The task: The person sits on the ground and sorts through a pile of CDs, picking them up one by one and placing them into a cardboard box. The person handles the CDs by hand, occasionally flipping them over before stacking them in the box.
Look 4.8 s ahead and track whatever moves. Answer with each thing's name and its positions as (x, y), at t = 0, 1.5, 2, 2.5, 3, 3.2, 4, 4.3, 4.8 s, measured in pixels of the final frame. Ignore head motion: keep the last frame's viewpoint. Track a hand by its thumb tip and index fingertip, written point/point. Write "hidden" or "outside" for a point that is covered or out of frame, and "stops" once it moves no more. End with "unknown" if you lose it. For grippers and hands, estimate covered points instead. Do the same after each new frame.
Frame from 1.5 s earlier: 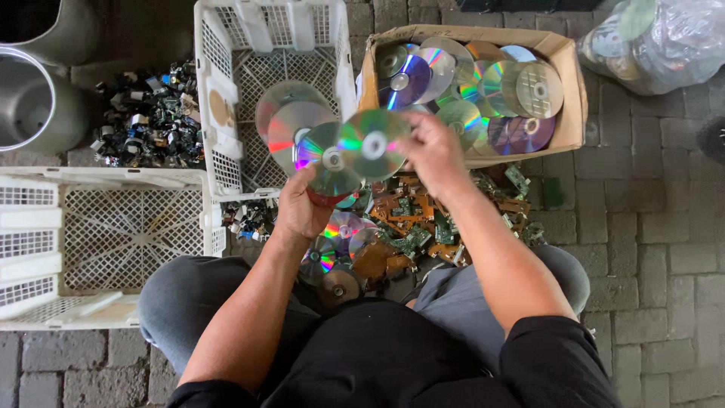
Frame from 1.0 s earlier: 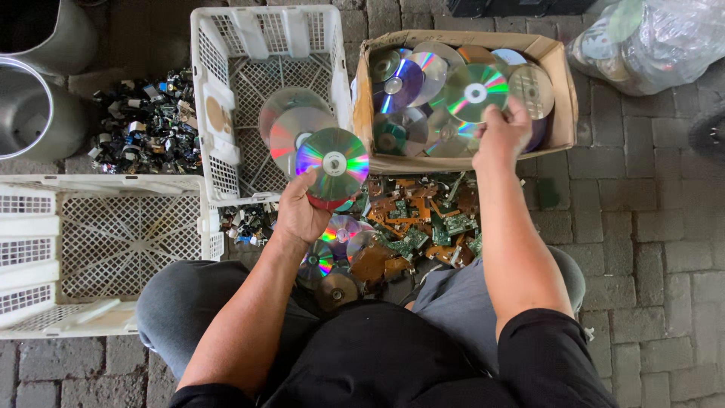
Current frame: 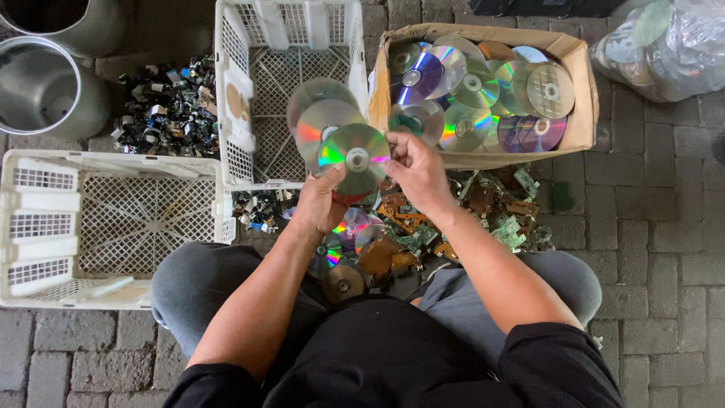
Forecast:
green rainbow CD: (357, 160) (468, 81) stops
dark teal CD: hidden (356, 162) (359, 162) (360, 163) (358, 162) (357, 160) (487, 79) (503, 86) (502, 82)
silver CD: (331, 135) (334, 135) (338, 134) (339, 136) (338, 135) (334, 135) (343, 139) (350, 148) (357, 151)
left hand: (343, 163)/(342, 153) (341, 163)/(340, 153) (344, 162)/(343, 152) (345, 161)/(344, 152) (335, 159)/(348, 156) (341, 161)/(346, 155) (331, 156)/(344, 150) (326, 153)/(349, 152) (333, 154)/(348, 151)
right hand: (385, 158)/(388, 139) (479, 106)/(502, 93) (482, 109)/(498, 93) (437, 116)/(456, 84) (410, 129)/(420, 104) (383, 154)/(386, 128) (499, 103)/(519, 89) (507, 109)/(522, 103) (506, 108)/(515, 100)

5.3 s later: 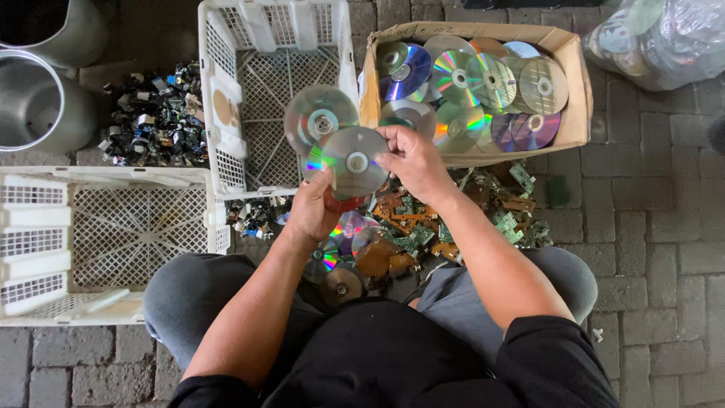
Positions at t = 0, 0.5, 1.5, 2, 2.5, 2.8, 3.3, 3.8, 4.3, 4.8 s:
silver CD: (357, 162) (399, 127) (507, 79) stops
pale green rainbow CD: (323, 169) (340, 162) (345, 167) (348, 169) (365, 181) (376, 154) (512, 77) (533, 89) (540, 89) (540, 89)
translucent grey-green CD: (322, 124) (320, 122) (326, 125) (325, 128) (333, 144) (336, 145) (341, 147) (346, 150) (357, 160) (369, 171)
right hand: (379, 156)/(378, 133) (419, 127)/(419, 102) (502, 99)/(517, 87) (374, 163)/(373, 145) (384, 169)/(377, 152) (399, 145)/(394, 130) (513, 105)/(529, 88) (525, 108)/(541, 101) (508, 112)/(532, 94) (390, 162)/(391, 139)

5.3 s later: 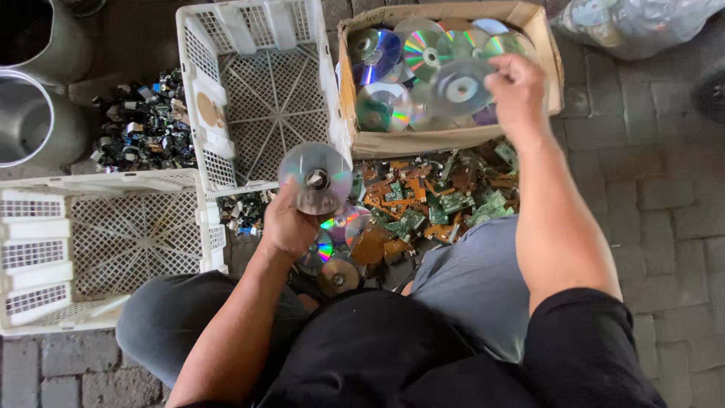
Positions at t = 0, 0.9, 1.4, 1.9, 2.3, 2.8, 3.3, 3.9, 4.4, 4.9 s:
translucent grey-green CD: (461, 88) (461, 105) (461, 105) (461, 105) (461, 105) (461, 105) (461, 105) hidden hidden hidden
grey CD: (316, 179) (342, 185) (359, 186) (374, 179) (463, 82) (418, 110) (415, 105) hidden hidden hidden
grey CD: hidden hidden hidden hidden (351, 177) (351, 177) (355, 177) (401, 95) (390, 107) hidden
left hand: (295, 177)/(324, 170) (317, 179)/(337, 176) (345, 180)/(357, 184) (354, 175)/(369, 182) (338, 179)/(350, 178) (343, 183)/(351, 172) (356, 186)/(360, 176) (343, 185)/(351, 178) (331, 179)/(338, 172) (308, 169)/(316, 156)
right hand: (487, 78)/(486, 61) (463, 97)/(457, 77) (375, 174)/(371, 157) (390, 163)/(385, 149) (484, 74)/(482, 61) (437, 91)/(428, 84) (422, 107)/(412, 98) (421, 94)/(419, 77) (413, 94)/(412, 80) unknown

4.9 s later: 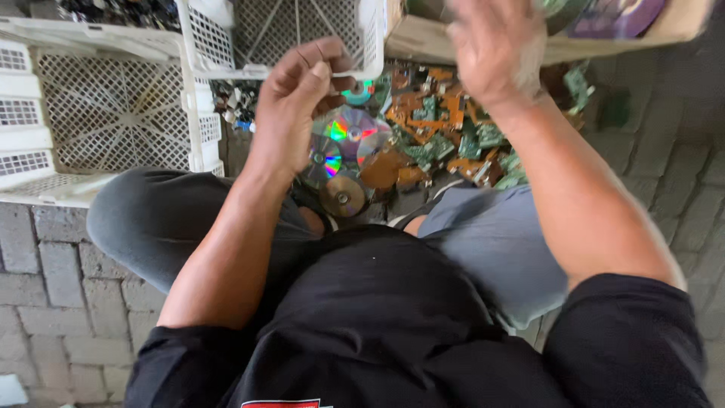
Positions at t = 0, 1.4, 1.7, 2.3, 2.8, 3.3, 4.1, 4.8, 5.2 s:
small red disc: hidden (362, 226) (362, 226) (360, 230) (348, 188) (336, 143) (341, 157) (342, 133) (380, 96)
bunch of purple and silver CDs: (352, 134) (352, 134) (352, 134) (352, 134) (352, 134) (352, 134) (345, 158) (344, 136) (388, 91)
left hand: (323, 70)/(336, 50) (196, 126)/(222, 110) (187, 125)/(213, 107) (172, 132)/(199, 111) (161, 125)/(200, 109) (150, 119)/(187, 94) (164, 93)/(195, 70) (239, 77)/(248, 67) (281, 81)/(288, 58)

